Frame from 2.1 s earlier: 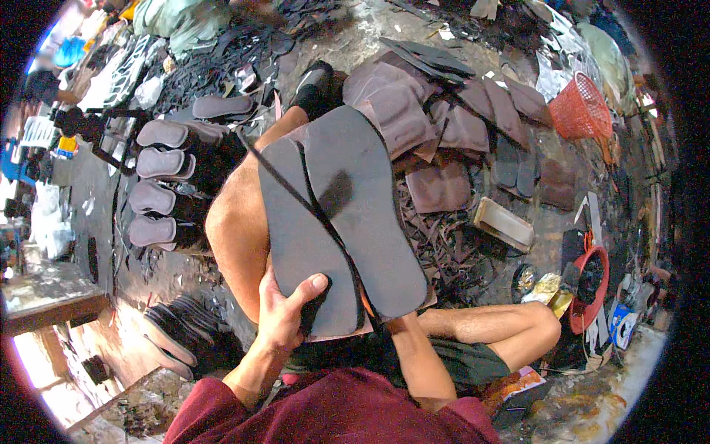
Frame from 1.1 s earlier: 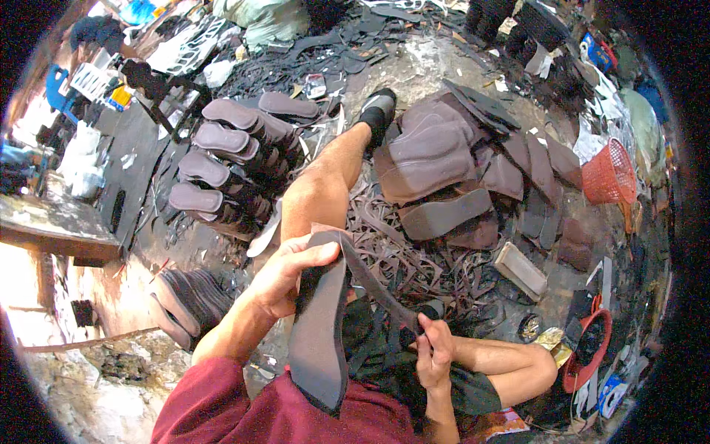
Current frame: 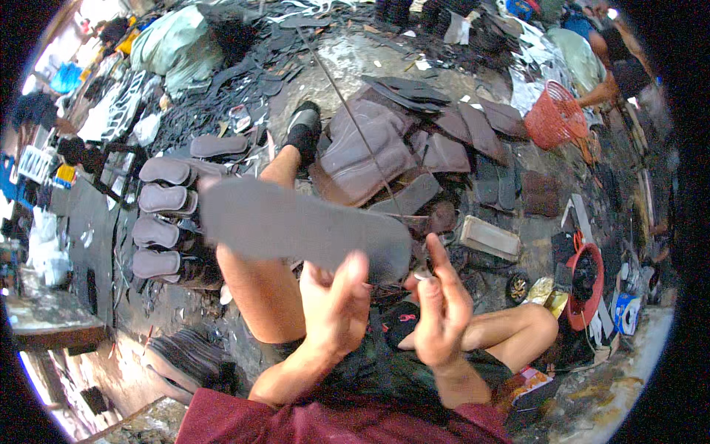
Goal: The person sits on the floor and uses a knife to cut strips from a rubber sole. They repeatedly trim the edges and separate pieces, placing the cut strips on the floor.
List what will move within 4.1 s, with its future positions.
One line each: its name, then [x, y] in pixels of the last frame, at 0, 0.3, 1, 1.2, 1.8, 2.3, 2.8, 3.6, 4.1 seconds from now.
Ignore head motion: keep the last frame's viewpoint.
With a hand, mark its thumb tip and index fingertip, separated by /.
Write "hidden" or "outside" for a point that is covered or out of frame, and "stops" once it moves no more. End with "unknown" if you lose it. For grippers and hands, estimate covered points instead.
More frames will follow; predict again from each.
long knife with wooden handle: [372, 155] [419, 296] [369, 320] [352, 291] [269, 272] [309, 304] [300, 263] [366, 288] [430, 205]
grey-brown rubber sole: [305, 230] [341, 228] [306, 272] [311, 273] [302, 324] [295, 325] [332, 332] [319, 269] [342, 332]
left hand: [342, 256]/[339, 233] [355, 246]/[368, 232] [305, 294]/[328, 301] [331, 307]/[336, 296] [273, 293]/[283, 275] [295, 311]/[304, 297] [296, 309]/[329, 298] [331, 287]/[329, 267] [351, 324]/[355, 310]
right hand: [423, 279]/[426, 241] [447, 344]/[448, 321] [424, 353]/[420, 336] [394, 326]/[389, 309] [350, 321]/[342, 294] [391, 318]/[373, 295] [376, 276]/[351, 248] [430, 336]/[426, 313] [417, 281]/[419, 251]

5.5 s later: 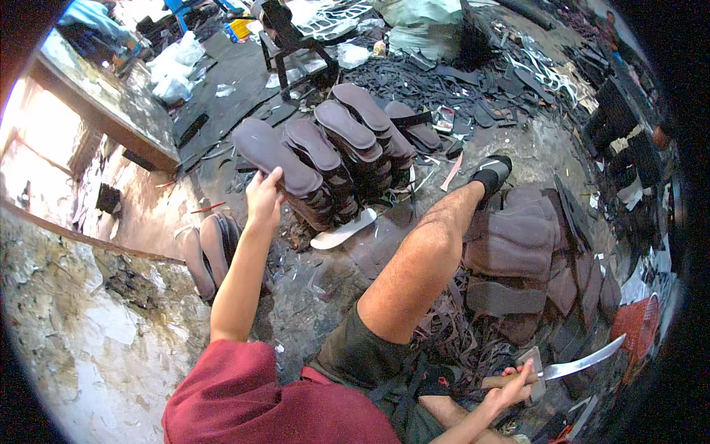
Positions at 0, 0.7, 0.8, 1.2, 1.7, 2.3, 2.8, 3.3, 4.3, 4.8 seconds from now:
long knife with wooden handle: [560, 370] [550, 322] [553, 323] [575, 344] [425, 383] [432, 269] [420, 332] [418, 314] [458, 359] [497, 249]
grey-brown rubber sole: [276, 158] [306, 166] stops
grey-brown rubber sole: [506, 299] [508, 303] [513, 302] [475, 318] [429, 310] [413, 346] [398, 355] [409, 367] [454, 285] [448, 299]
left hand: [278, 166]/[278, 162] [388, 267]/[387, 242] [414, 287]/[414, 257] [487, 335]/[485, 305] [451, 313]/[443, 289] [436, 304]/[441, 287] [432, 313]/[436, 309] [441, 357]/[446, 339] [466, 326]/[465, 317] [456, 356]/[449, 327]
right hand: [533, 360]/[528, 365] [517, 307]/[523, 322] [519, 307]/[525, 320] [506, 371]/[517, 368] [433, 429]/[442, 415] [436, 345]/[453, 325] [435, 376]/[445, 357] [474, 342]/[461, 320] [458, 416]/[471, 400] [483, 310]/[496, 292]

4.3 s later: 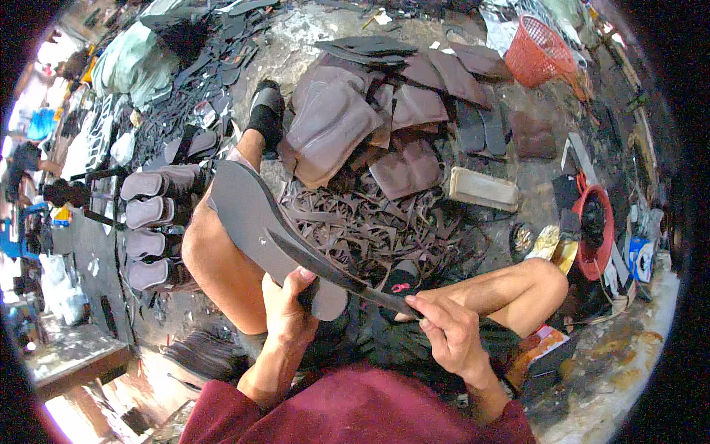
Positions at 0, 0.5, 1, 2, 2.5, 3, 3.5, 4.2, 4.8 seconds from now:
long knife with wooden handle: [349, 283] [259, 179] [317, 236] [292, 226] [373, 270] [332, 273] [279, 272] [446, 151] [385, 111]
grey-brown rubber sole: [272, 239] [283, 255] [284, 295] [301, 328] [253, 211] [249, 244] [257, 276] [343, 248] [254, 215]
left hand: [298, 266]/[304, 252] [322, 294]/[306, 271] [219, 261]/[237, 249] [244, 286]/[257, 273] [245, 211]/[267, 198] [266, 264]/[282, 243] [288, 308]/[292, 278] [290, 268]/[277, 240] [280, 319]/[281, 284]
right hand: [418, 319]/[409, 298] [312, 229]/[305, 203] [361, 330]/[358, 286] [346, 251]/[333, 223] [414, 314]/[412, 292] [395, 309]/[389, 286] [361, 304]/[343, 280] [376, 225]/[379, 208] [340, 163]/[347, 144]

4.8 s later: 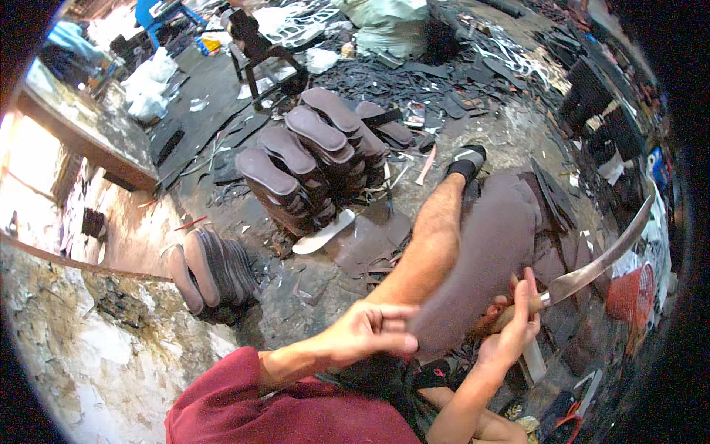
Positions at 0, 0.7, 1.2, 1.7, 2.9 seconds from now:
long knife with wooden handle: [571, 282] [523, 276] [592, 294] [456, 409] [437, 257]
grey-brown rubber sole: [479, 266] [288, 147] stops
rubber sheet with two soles: hidden hidden [531, 269] [475, 249] [454, 294]
left hand: [410, 340]/[422, 313] [340, 234]/[339, 225] [480, 344]/[485, 280] [444, 259]/[441, 236] [436, 305]/[426, 278]
right hand: [531, 284]/[533, 272] [494, 281]/[495, 288] [538, 290]/[542, 307] [453, 413]/[464, 399] [440, 302]/[450, 285]

